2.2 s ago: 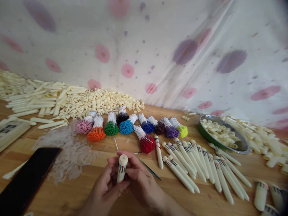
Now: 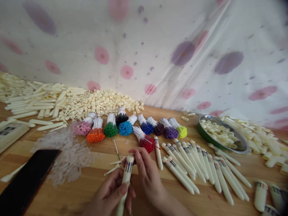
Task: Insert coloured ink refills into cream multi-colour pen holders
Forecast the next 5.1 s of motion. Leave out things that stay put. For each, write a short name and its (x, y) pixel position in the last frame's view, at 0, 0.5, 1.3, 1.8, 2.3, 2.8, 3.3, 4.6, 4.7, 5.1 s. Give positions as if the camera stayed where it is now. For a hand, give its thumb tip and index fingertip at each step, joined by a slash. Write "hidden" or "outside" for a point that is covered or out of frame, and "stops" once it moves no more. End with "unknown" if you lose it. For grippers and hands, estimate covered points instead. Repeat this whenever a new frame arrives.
assembled cream multi-colour pen: (125, 183) (122, 181) (123, 177) (122, 177) (122, 179) (124, 186) (122, 179) (123, 177) stops
left hand: (130, 183)/(131, 182) (125, 175)/(132, 171) (124, 175)/(131, 174) (122, 175)/(129, 180) (122, 176)/(126, 188) (126, 177)/(130, 189) (130, 179)/(129, 182) (122, 172)/(127, 187) (123, 172)/(129, 185) (123, 172)/(129, 183)
right hand: (137, 153)/(129, 155) (132, 153)/(123, 148) (121, 184)/(127, 149) (124, 179)/(128, 149) (121, 174)/(125, 155) (133, 158)/(140, 169) (131, 153)/(139, 167) (132, 161)/(118, 158) (136, 155)/(118, 157) (135, 151)/(121, 160)

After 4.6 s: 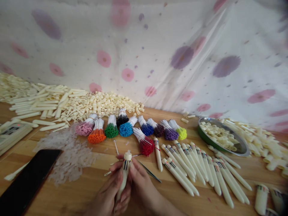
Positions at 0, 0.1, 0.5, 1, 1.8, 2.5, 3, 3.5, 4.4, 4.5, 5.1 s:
assembled cream multi-colour pen: (124, 176) (124, 178) (125, 178) (121, 177) (122, 181) (122, 183) (123, 183) (123, 181) (121, 175) (120, 176) (120, 178)
left hand: (123, 171)/(127, 187) (124, 172)/(129, 185) (123, 171)/(129, 183) (117, 169)/(123, 186) (121, 172)/(129, 167) unknown
right hand: (132, 161)/(119, 158) (136, 154)/(119, 157) (135, 151)/(122, 159) (125, 167)/(119, 157) (125, 169)/(123, 154) (124, 173)/(126, 148) (124, 173)/(125, 148) (122, 173)/(124, 149) (124, 163)/(120, 155) (123, 168)/(120, 155) (123, 170)/(121, 153)

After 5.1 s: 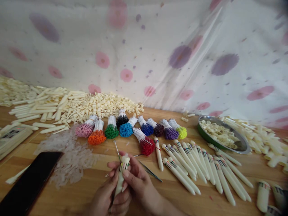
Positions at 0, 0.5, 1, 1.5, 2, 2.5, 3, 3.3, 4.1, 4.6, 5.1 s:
assembled cream multi-colour pen: (121, 178) (123, 181) (122, 181) (125, 183) (123, 182) (122, 180) (125, 181) (123, 178) (127, 184) (118, 180) (112, 193)
left hand: (119, 171)/(124, 189) (122, 174)/(129, 190) (122, 171)/(130, 176) (122, 174)/(127, 189) (121, 171)/(130, 183) (120, 171)/(130, 179) (123, 172)/(131, 190) (121, 171)/(126, 189) (124, 174)/(130, 193) (122, 173)/(119, 185) (115, 177)/(123, 178)
right hand: (123, 171)/(121, 154) (128, 164)/(123, 152) (126, 164)/(123, 151) (128, 165)/(126, 152) (123, 172)/(122, 153) (125, 170)/(121, 154) (134, 155)/(122, 151) (124, 165)/(124, 148) (133, 151)/(120, 155) (132, 155)/(123, 155) (114, 170)/(116, 160)

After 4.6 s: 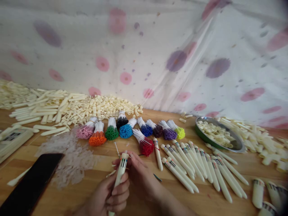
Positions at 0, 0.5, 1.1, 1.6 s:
assembled cream multi-colour pen: (119, 179) (114, 191) (106, 177) (116, 178)
left hand: (123, 172)/(121, 184) (116, 176)/(124, 177) (111, 168)/(116, 178) (121, 178)/(125, 171)
right hand: (133, 155)/(123, 155) (116, 168)/(117, 160) (116, 152)/(110, 149) (123, 152)/(119, 154)

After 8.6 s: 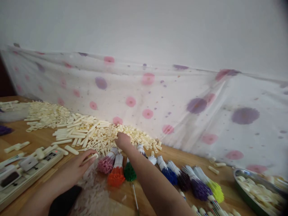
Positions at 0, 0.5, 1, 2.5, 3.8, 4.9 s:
empty slotted cream pen barrel: (90, 159) (96, 160) (112, 159) (146, 203) outside outside
small cream pen top insert: hidden hidden (144, 155) (164, 202) (170, 202) (168, 200)
left hand: (95, 155)/(98, 153) (101, 158)/(103, 156) (113, 157)/(115, 155) (149, 201)/(153, 197) (156, 203)/outside (159, 200)/outside

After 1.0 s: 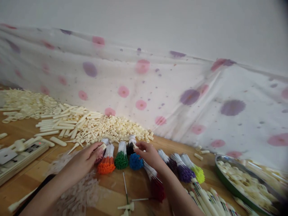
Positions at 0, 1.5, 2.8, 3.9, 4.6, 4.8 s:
empty slotted cream pen barrel: (100, 149) (134, 189) (139, 203) (141, 202) (137, 191) (138, 185)
small cream pen top insert: (135, 145) (150, 187) (156, 187) (155, 185) (149, 181) hidden
left hand: (101, 148)/(104, 146) (136, 187)/(141, 183) (143, 189)/(139, 215) (146, 186)/(140, 214) (138, 182)/(136, 203) (137, 186)/(134, 192)
right hand: (134, 149)/(133, 147) (150, 190)/(143, 186) (150, 188)/(153, 195) (151, 183)/(148, 186) (147, 175)/(148, 183) (148, 170)/(149, 182)

